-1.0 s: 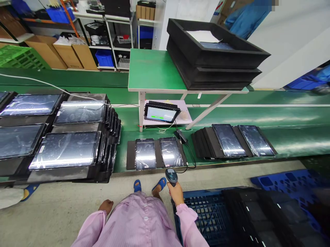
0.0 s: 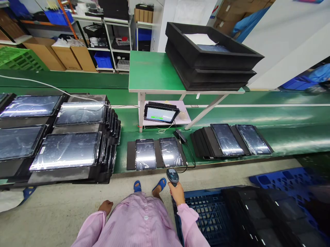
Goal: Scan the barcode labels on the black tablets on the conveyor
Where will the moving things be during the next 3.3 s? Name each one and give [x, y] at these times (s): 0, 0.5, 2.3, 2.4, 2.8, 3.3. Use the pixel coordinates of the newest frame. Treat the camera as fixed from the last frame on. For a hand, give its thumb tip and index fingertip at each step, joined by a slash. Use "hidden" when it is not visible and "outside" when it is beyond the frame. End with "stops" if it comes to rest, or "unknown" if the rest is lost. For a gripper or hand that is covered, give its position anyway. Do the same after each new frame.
handheld barcode scanner: [173, 176] [175, 178] [173, 172] [173, 172] [173, 173] [155, 178]
left hand: [114, 201]/[112, 206] [122, 190]/[124, 193] [157, 170]/[165, 166] [157, 170]/[164, 166] [157, 170]/[165, 166] [135, 177]/[141, 169]
right hand: [169, 182]/[169, 183] [171, 185]/[171, 184] [171, 178]/[171, 178] [171, 178]/[171, 178] [170, 179]/[171, 179] [152, 184]/[153, 183]

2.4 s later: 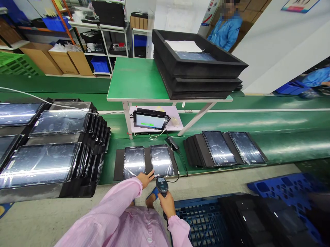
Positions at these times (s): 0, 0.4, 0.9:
handheld barcode scanner: [162, 185] [162, 187] [142, 192]
left hand: [146, 182]/[155, 177] [146, 182]/[155, 177] [121, 191]/[129, 181]
right hand: [159, 192]/[159, 192] [158, 193]/[159, 193] [138, 200]/[139, 198]

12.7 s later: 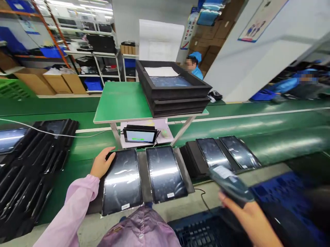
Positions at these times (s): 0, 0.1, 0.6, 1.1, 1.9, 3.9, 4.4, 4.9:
handheld barcode scanner: [231, 185] [207, 211] [182, 219] [163, 243] [129, 242] [293, 162] [258, 179] [216, 198]
black foam tray with two tablets: [144, 177] [145, 176] [146, 172] [149, 173] [147, 175] [223, 153] [230, 154] [230, 154]
black foam tray with two tablets: hidden hidden hidden hidden hidden [157, 147] [157, 147] [143, 177]
left hand: [115, 154]/[115, 149] [117, 155]/[118, 150] [115, 153]/[118, 150] [114, 155]/[118, 152] [112, 157]/[118, 155] [205, 145]/[195, 141] [201, 158]/[194, 151] [108, 177]/[105, 171]
right hand: [218, 195]/[219, 195] [199, 223]/[197, 218] [175, 230]/[178, 230] outside outside [283, 157]/[282, 158] unknown

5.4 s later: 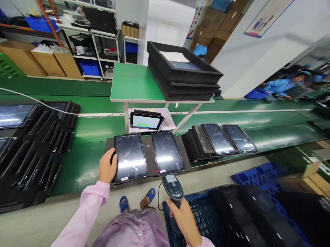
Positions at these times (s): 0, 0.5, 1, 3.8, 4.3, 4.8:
handheld barcode scanner: [173, 188] [153, 202] [128, 206] [290, 135] [241, 157] [176, 186]
black foam tray with two tablets: [148, 155] [149, 158] [146, 161] [223, 122] [231, 136] [231, 136]
left hand: [116, 155]/[116, 149] [113, 157]/[116, 151] [108, 160]/[114, 154] [208, 124]/[196, 122] [146, 134]/[138, 133] [118, 164]/[116, 157]
right hand: [168, 196]/[168, 202] [146, 216]/[147, 212] [122, 223]/[126, 217] [281, 134]/[279, 137] unknown

